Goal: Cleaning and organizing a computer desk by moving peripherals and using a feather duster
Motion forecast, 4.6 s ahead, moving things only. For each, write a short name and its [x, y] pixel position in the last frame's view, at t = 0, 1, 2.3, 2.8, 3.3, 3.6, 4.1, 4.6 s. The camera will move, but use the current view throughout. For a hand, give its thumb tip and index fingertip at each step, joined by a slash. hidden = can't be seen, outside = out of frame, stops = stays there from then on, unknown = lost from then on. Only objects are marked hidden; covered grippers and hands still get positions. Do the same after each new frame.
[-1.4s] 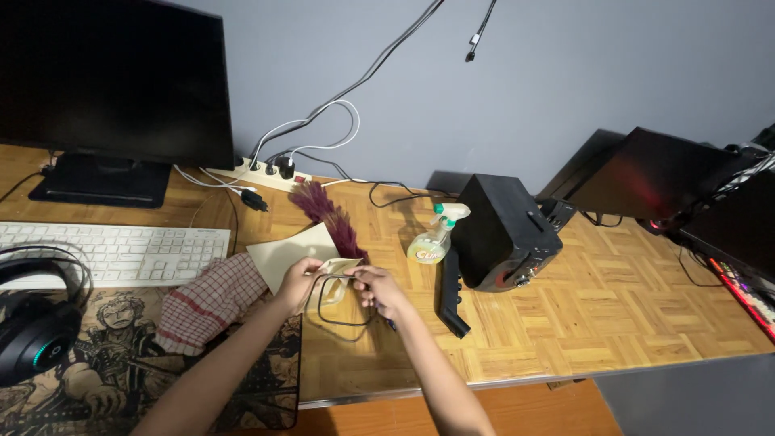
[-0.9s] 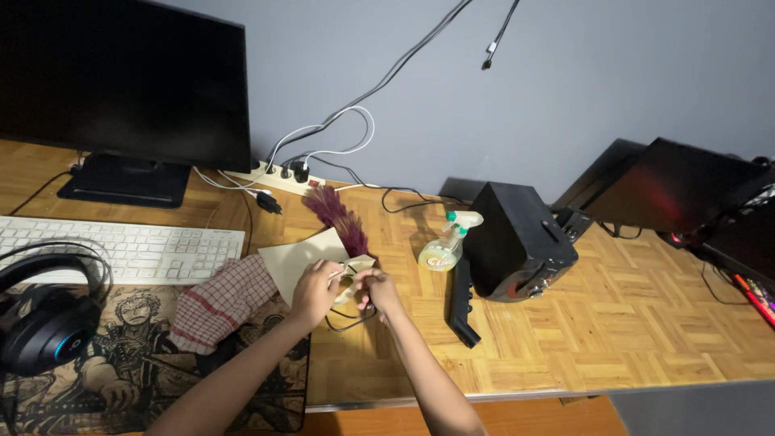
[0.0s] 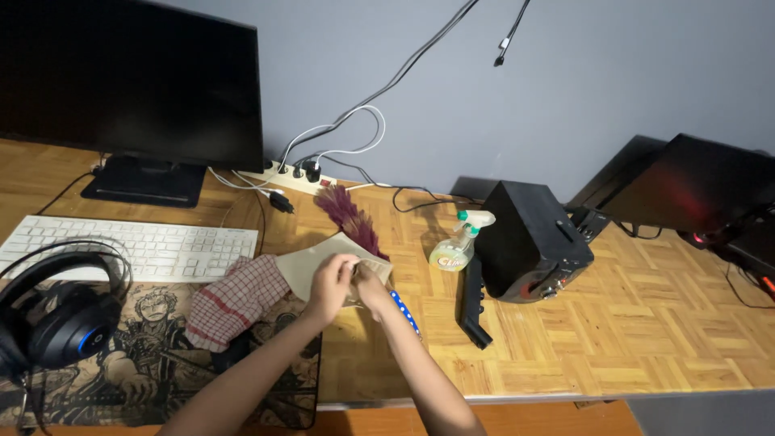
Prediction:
beige paper bag: [320, 264] [391, 255] [491, 196] [490, 192] [487, 196] [490, 195] [489, 206] [489, 206]
maroon feather duster: [356, 228] [356, 228] [356, 228] [356, 228] [356, 228] [356, 228] [356, 228] [361, 246]
left hand: [349, 265]/[356, 260] [421, 263]/[427, 237] [510, 244]/[503, 217] [503, 234]/[497, 205] [501, 239]/[497, 209] [504, 241]/[505, 214] [420, 255]/[428, 242] [318, 312]/[324, 297]
right hand: [352, 270]/[351, 261] [405, 256]/[406, 247] [522, 199]/[523, 178] [520, 189]/[516, 188] [517, 192]/[514, 188] [518, 187]/[518, 181] [423, 239]/[415, 230] [377, 289]/[376, 270]

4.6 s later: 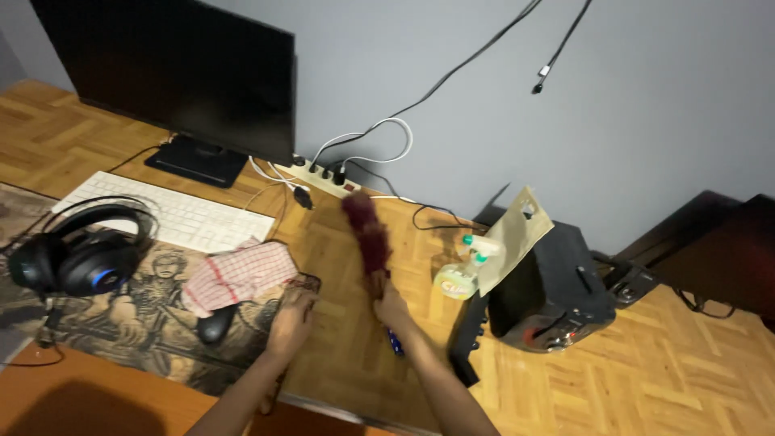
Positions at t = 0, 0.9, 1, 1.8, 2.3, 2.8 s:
maroon feather duster: [374, 257] [312, 278] [325, 271] [298, 252] [236, 250] [219, 258]
red and white checkered cloth: [239, 275] [260, 275] [265, 274] [352, 293] stops
black headphones: [82, 252] [82, 252] [82, 252] [82, 252] [52, 244] [52, 245]
left hand: [310, 310]/[319, 296] [254, 312]/[252, 289] [256, 303]/[249, 285] [237, 272]/[240, 264] [131, 275]/[109, 240] [136, 270]/[120, 242]
right hand: [378, 302]/[382, 284] [306, 335]/[316, 313] [320, 330]/[330, 308] [294, 293]/[288, 271] [212, 292]/[218, 270] [196, 302]/[189, 294]

